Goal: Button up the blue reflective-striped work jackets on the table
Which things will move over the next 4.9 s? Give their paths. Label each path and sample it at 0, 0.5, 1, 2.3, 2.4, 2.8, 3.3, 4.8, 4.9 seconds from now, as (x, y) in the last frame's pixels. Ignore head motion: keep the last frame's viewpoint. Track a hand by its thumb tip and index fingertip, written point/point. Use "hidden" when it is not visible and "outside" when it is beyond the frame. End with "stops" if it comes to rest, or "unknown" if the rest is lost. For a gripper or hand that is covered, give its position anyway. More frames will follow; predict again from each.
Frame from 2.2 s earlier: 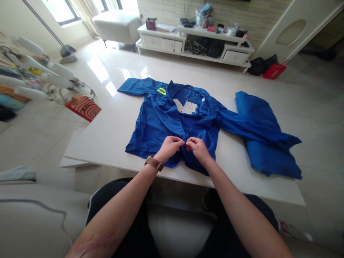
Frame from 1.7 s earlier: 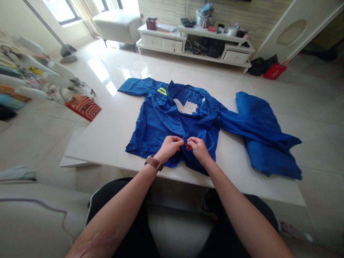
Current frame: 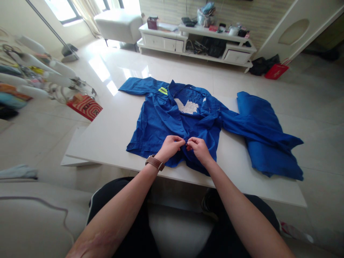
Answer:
blue reflective-striped work jacket: (182, 125) (182, 125) (182, 126) (182, 127) (182, 127) (185, 131) (185, 132) (179, 138) (179, 138)
left hand: (186, 142)/(186, 144) (185, 142)/(185, 144) (185, 142)/(186, 144) (162, 150)/(164, 147) (163, 149)/(164, 149) (161, 164)/(162, 165) (176, 162)/(183, 154) (177, 160)/(176, 160) (177, 159)/(176, 159)
right hand: (188, 142)/(187, 145) (187, 142)/(186, 145) (187, 142)/(187, 145) (200, 170)/(194, 153) (206, 170)/(199, 153) (210, 162)/(206, 159) (195, 165)/(187, 154) (192, 161)/(189, 162) (193, 160)/(189, 162)

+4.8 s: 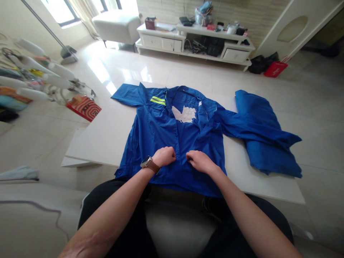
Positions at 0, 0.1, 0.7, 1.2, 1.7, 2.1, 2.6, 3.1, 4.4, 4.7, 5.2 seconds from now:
left hand: (175, 159)/(175, 159) (175, 158)/(175, 158) (179, 156)/(180, 156) (180, 154)/(184, 154) (180, 153)/(183, 154) (182, 152)/(184, 152) (187, 148)/(185, 150) (184, 147)/(183, 146) stops
right hand: (190, 160)/(187, 161) (191, 159)/(187, 161) (187, 154)/(183, 156) (186, 153)/(183, 154) (187, 151)/(186, 152) (187, 150)/(186, 152) (187, 149)/(186, 151) (188, 149)/(186, 151) (186, 147)/(182, 147) stops

